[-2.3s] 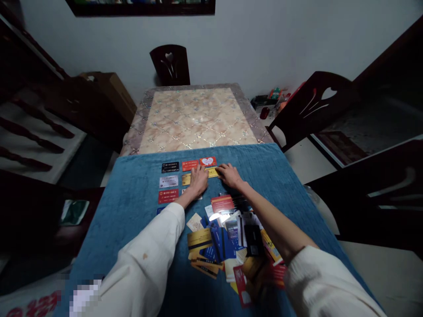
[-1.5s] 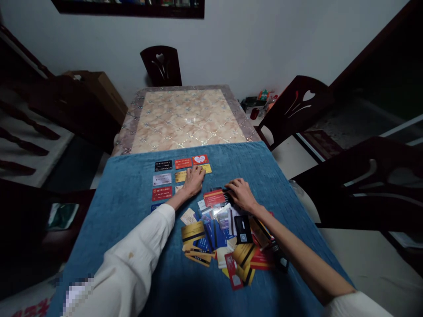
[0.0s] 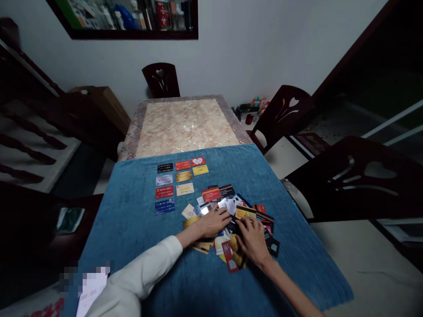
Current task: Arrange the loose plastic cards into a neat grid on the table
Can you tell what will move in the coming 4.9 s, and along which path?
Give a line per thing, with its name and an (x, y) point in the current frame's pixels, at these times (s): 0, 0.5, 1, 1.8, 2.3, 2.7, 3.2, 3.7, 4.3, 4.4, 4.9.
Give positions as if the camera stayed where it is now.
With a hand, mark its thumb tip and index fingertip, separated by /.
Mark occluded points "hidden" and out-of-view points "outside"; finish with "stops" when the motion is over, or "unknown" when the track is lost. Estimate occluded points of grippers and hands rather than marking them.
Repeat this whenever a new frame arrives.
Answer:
dark navy card: hidden hidden (235, 230) (232, 219) (233, 219) (234, 218) (239, 217) (235, 211) (228, 205) (229, 205) (228, 212)
left hand: (225, 227)/(232, 221) (226, 233)/(232, 228) (228, 228)/(230, 227) (221, 217)/(229, 214) (222, 215)/(229, 215) (222, 218)/(226, 217) (226, 218)/(228, 217) (226, 216)/(229, 210) (220, 211)/(224, 209) (219, 211)/(223, 208) (217, 211)/(222, 206)
right hand: (239, 232)/(235, 221) (239, 238)/(234, 225) (246, 232)/(236, 226) (242, 222)/(236, 212) (242, 221)/(239, 213) (243, 218)/(240, 212) (238, 220)/(236, 216) (243, 216)/(240, 213) (239, 212)/(232, 206) (238, 215)/(233, 206) (237, 218)/(231, 206)

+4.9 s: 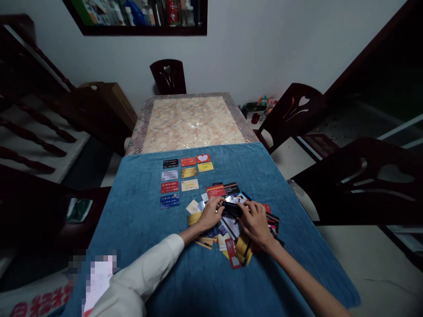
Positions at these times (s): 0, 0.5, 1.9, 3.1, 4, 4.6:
dark navy card: (232, 209) (227, 203) (208, 175) stops
left hand: (221, 208)/(226, 202) (221, 210)/(226, 197) (204, 182)/(205, 175) (203, 182)/(205, 179) (219, 201)/(217, 191) (213, 204)/(214, 198)
right hand: (241, 215)/(236, 203) (237, 209)/(232, 196) (217, 179)/(213, 171) (216, 180)/(213, 170) (223, 192)/(221, 187) (222, 197)/(219, 189)

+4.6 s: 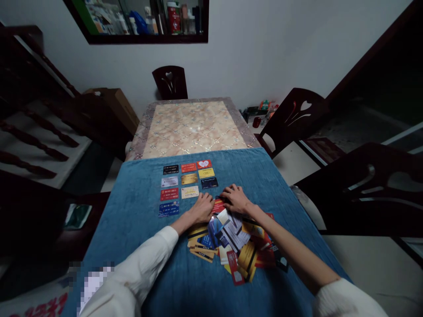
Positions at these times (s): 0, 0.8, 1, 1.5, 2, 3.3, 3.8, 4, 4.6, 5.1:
red card with gold lettering: hidden (214, 199) (213, 200) (214, 200) (216, 194) (210, 198) (211, 198) (211, 197) (203, 190) (194, 178)
left hand: (214, 212)/(215, 206) (207, 200)/(209, 206) (206, 201)/(211, 203) (206, 201)/(211, 201) (215, 197)/(219, 196) (205, 201)/(207, 199) (203, 201)/(206, 192) (204, 201)/(209, 191) (199, 196)/(202, 184) (191, 184)/(193, 173)
right hand: (224, 205)/(220, 197) (222, 199)/(222, 201) (223, 199)/(221, 198) (223, 201)/(220, 199) (220, 192)/(218, 192) (217, 205)/(218, 193) (221, 203)/(218, 192) (220, 202)/(216, 191) (213, 195)/(208, 183) (205, 183)/(201, 172)

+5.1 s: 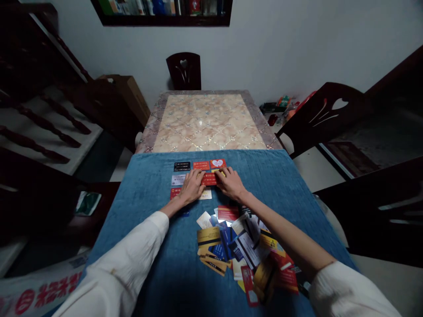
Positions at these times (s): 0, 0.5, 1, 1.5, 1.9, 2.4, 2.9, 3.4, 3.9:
red card with gold lettering: (209, 179) (203, 169) (201, 166) stops
left hand: (203, 185)/(207, 173) (198, 175)/(200, 166) (196, 170)/(197, 166) (195, 170)/(197, 167) (196, 170)/(198, 166) (194, 173)/(199, 167) (200, 183)/(205, 180) (207, 215)/(212, 210) (210, 250)/(210, 235)
right hand: (219, 184)/(215, 172) (211, 172)/(208, 165) (209, 169)/(205, 163) (208, 169)/(206, 164) (208, 168)/(207, 165) (209, 169)/(206, 165) (214, 187)/(210, 184) (213, 226)/(212, 221) (215, 249)/(211, 233)

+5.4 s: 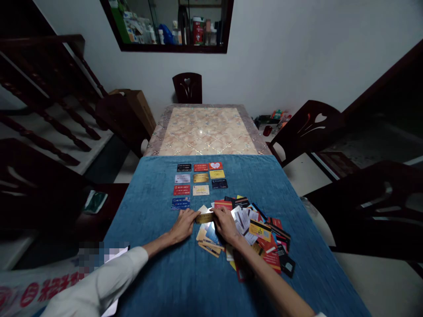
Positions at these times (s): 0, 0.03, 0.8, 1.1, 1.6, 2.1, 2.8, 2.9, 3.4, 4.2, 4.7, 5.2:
gold card with black stripe: (206, 217) (205, 218) (203, 219) (203, 218) (203, 218) (204, 214) (203, 204) (203, 202) (201, 188) (200, 177) stops
left hand: (193, 219)/(202, 214) (193, 219)/(202, 214) (197, 220)/(203, 219) (195, 218)/(202, 216) (195, 217)/(202, 215) (197, 221)/(202, 208) (197, 208)/(202, 197) (197, 207)/(202, 195) (197, 194)/(200, 183) (196, 182)/(198, 177) stops
right hand: (216, 217)/(208, 209) (216, 217)/(209, 210) (214, 221)/(207, 212) (214, 220)/(207, 210) (214, 219)/(208, 210) (213, 218)/(209, 206) (212, 211)/(208, 198) (211, 208)/(208, 195) (210, 193)/(206, 183) (207, 182)/(206, 175) stops

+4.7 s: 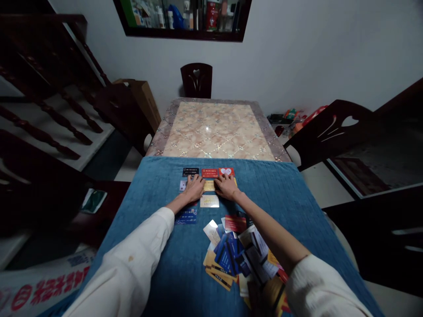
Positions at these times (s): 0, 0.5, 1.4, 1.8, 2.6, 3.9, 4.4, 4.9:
left hand: (204, 189)/(205, 184) (204, 190)/(205, 184) (205, 190)/(208, 185) (206, 198)/(213, 193) (229, 233)/(233, 221) (222, 233)/(222, 230) (222, 231)/(223, 228) (217, 224)/(225, 221)
right hand: (216, 190)/(215, 182) (217, 191)/(216, 183) (219, 191)/(219, 183) (231, 201)/(228, 196) (239, 233)/(238, 221) (235, 240)/(231, 226) (237, 229)/(233, 226) (239, 227)/(234, 221)

